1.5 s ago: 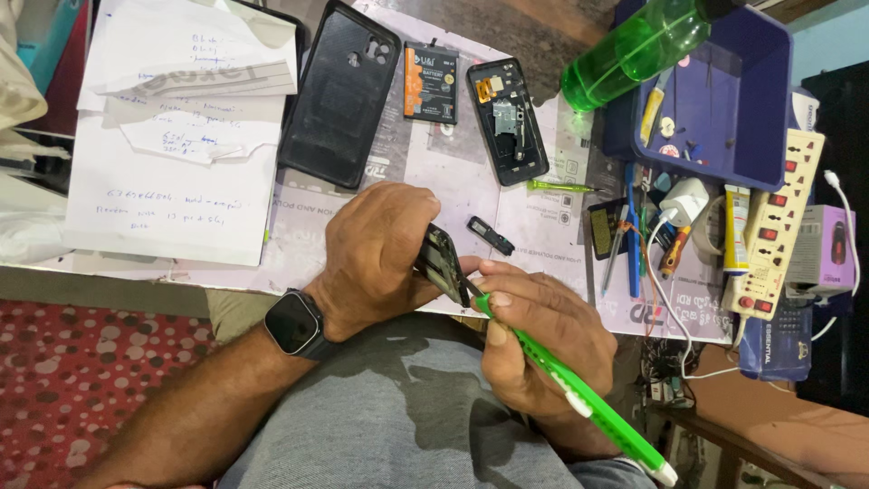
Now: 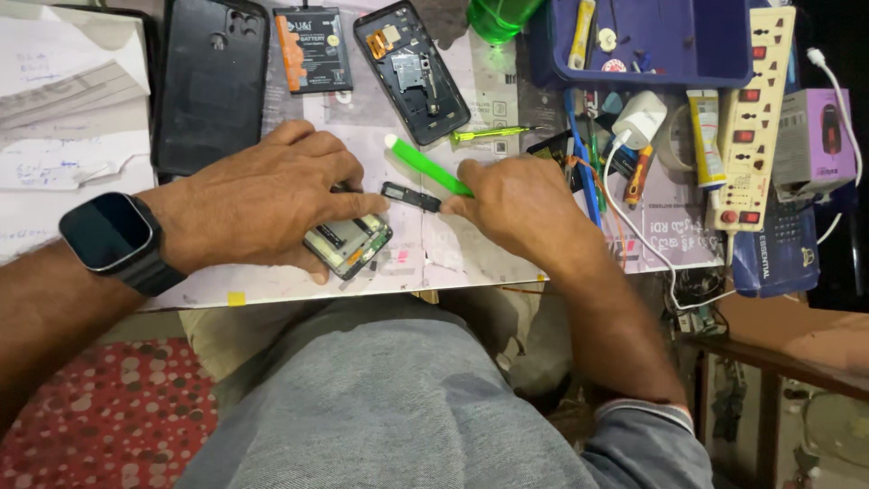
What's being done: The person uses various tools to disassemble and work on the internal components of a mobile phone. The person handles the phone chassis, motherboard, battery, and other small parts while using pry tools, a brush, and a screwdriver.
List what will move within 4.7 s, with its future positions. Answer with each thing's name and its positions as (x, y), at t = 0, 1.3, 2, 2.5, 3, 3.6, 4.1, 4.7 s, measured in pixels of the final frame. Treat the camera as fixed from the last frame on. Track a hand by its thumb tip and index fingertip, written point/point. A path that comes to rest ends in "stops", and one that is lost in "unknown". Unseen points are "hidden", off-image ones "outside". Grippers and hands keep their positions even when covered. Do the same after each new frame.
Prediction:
opened phone chassis with circuit board: (339, 238) (343, 199) (344, 203) (321, 201) (320, 190) (326, 204) (332, 168) (332, 168)
green craft knife with white end: (445, 177) (514, 160) stops
blue toothbrush: (582, 160) (582, 160) (574, 116) (567, 137) (500, 194) (589, 157) (521, 94) outside
metal tweezers: (571, 196) (571, 196) (571, 196) (545, 176) (510, 150) (505, 182) stops
left hand: (316, 284)/(385, 210) (375, 268)/(348, 179) (371, 276)/(347, 197) (353, 262)/(332, 202) (348, 244)/(328, 193) (357, 260)/(342, 206) outside outside
right hand: (444, 210)/(479, 189) (429, 225)/(434, 202) (585, 141)/(588, 128) (590, 138)/(601, 102) (510, 182)/(525, 171) (641, 132)/(615, 135) (551, 81)/(539, 43) outside

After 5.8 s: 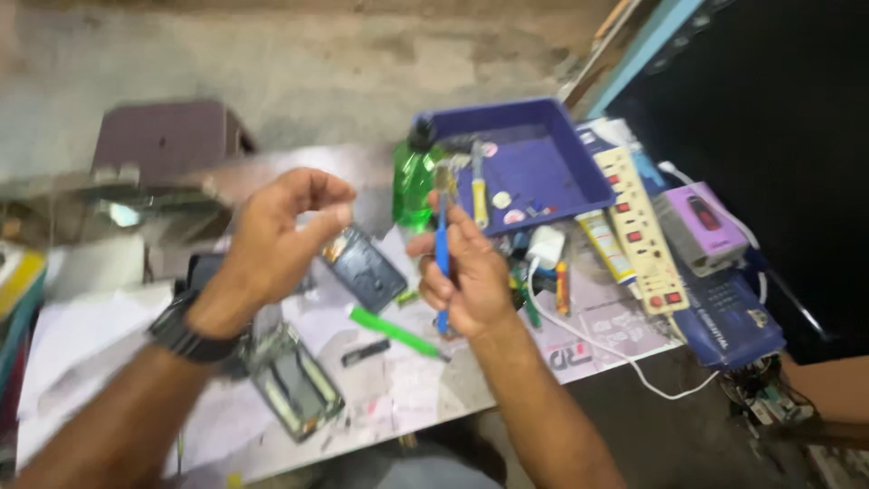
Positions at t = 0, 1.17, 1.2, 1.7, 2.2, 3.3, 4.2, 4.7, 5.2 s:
opened phone chassis with circuit board: (293, 380) (284, 367) (283, 366) (268, 397) (266, 400) (269, 405) (259, 406) stops
blue toothbrush: (443, 247) (443, 339) (444, 338) (390, 417) (372, 412) (368, 406) (356, 401) (354, 408) (352, 407)
left hand: (346, 208)/(348, 193) (323, 402)/(351, 379) (321, 402)/(349, 377) (301, 419)/(330, 341) (325, 406)/(325, 337) (332, 411)/(330, 343) stops
right hand: (459, 223)/(436, 194) (447, 347)/(432, 309) (447, 348)/(432, 311) (399, 432)/(384, 399) (379, 420)/(357, 399) (379, 416)/(358, 395) (358, 412)/(342, 390) (360, 412)/(341, 391) (354, 415)/(333, 398)

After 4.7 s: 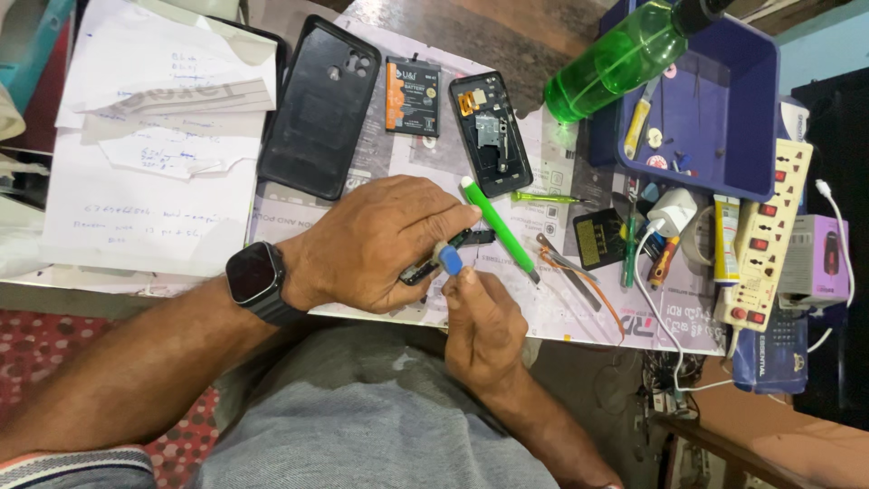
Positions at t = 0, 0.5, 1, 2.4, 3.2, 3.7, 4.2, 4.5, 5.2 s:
blue toothbrush: (466, 283) (465, 280) (482, 291) (485, 284) (464, 282) (462, 281) (460, 281) (482, 292) (470, 283)
right hand: (458, 287)/(471, 262) (451, 288)/(462, 267) (473, 300)/(479, 280) (474, 294)/(485, 269) (460, 284)/(469, 261) (453, 287)/(463, 267) (452, 287)/(461, 268) (470, 298)/(479, 281) (463, 292)/(466, 271)

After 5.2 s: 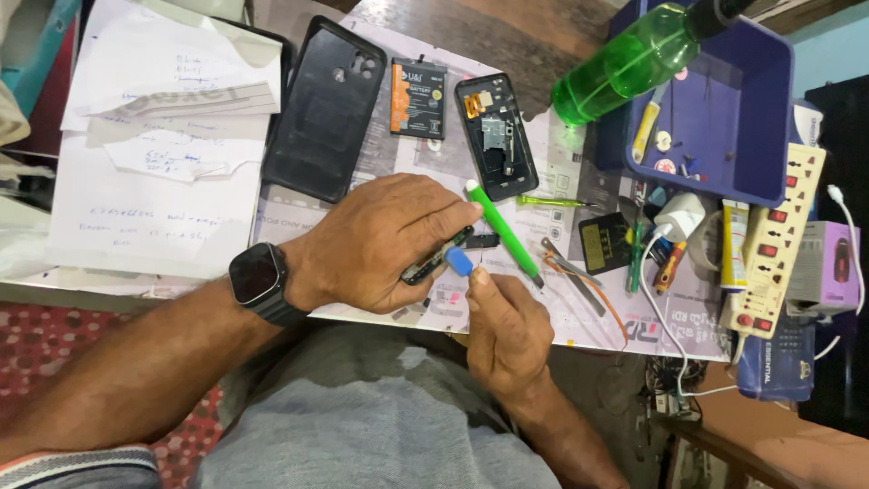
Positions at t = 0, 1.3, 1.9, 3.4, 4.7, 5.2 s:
opened phone chassis with circuit board: (430, 254) (434, 247) (430, 208) (430, 259) stops
blue toothbrush: (479, 285) (508, 296) (496, 250) (513, 295) (517, 288) (493, 282)
left hand: (438, 269)/(479, 205) (441, 263)/(479, 197) (461, 210)/(425, 150) (446, 262)/(467, 205) stops
right hand: (471, 294)/(476, 273) (491, 297)/(520, 259) (443, 257)/(463, 235) (513, 308)/(510, 287) (516, 296)/(515, 273) (493, 300)/(491, 276)

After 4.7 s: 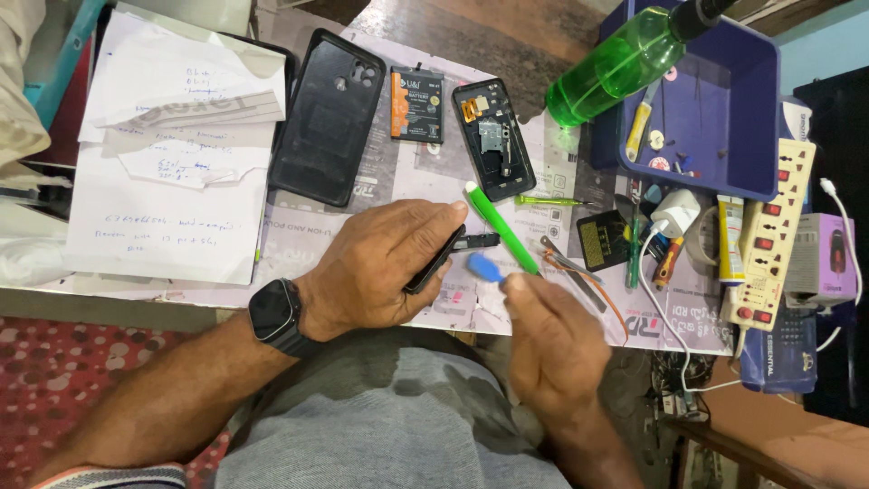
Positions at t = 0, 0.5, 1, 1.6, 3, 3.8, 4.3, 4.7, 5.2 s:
blue toothbrush: (513, 288) (490, 283) (511, 290) (485, 283) (493, 289) (482, 280) (485, 289) (477, 287) (475, 287)
right hand: (513, 296)/(510, 274) (490, 301)/(487, 277) (509, 301)/(512, 281) (485, 299)/(482, 277) (490, 297)/(491, 279) (480, 294)/(478, 272) (487, 300)/(484, 281) (480, 295)/(479, 275) (471, 300)/(472, 278)

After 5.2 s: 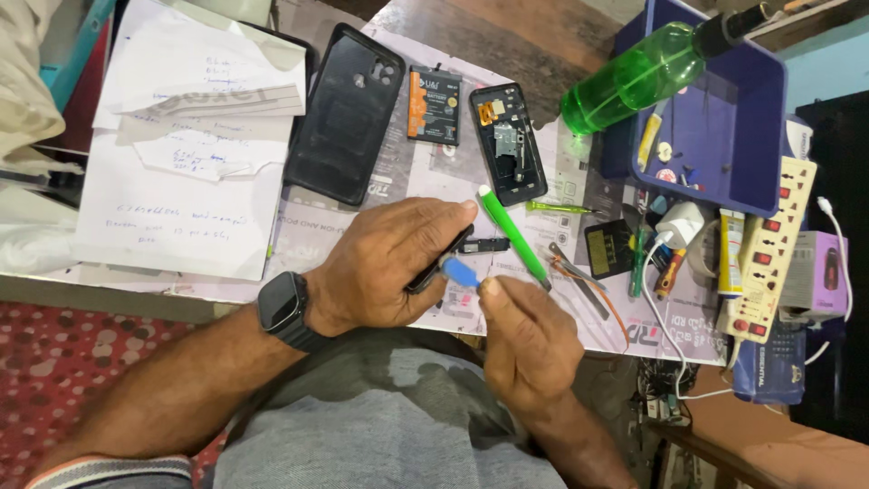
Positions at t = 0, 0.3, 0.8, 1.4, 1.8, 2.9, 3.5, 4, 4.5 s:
blue toothbrush: (489, 289) (488, 296) (499, 296) (499, 281) (492, 290) (491, 292) (527, 286) (490, 289) (490, 290)
right hand: (483, 302)/(488, 281) (485, 303)/(488, 285) (498, 306)/(502, 288) (499, 295)/(500, 276) (492, 297)/(493, 277) (495, 297)/(494, 279) (522, 295)/(529, 280) (491, 298)/(492, 276) (494, 296)/(494, 277)

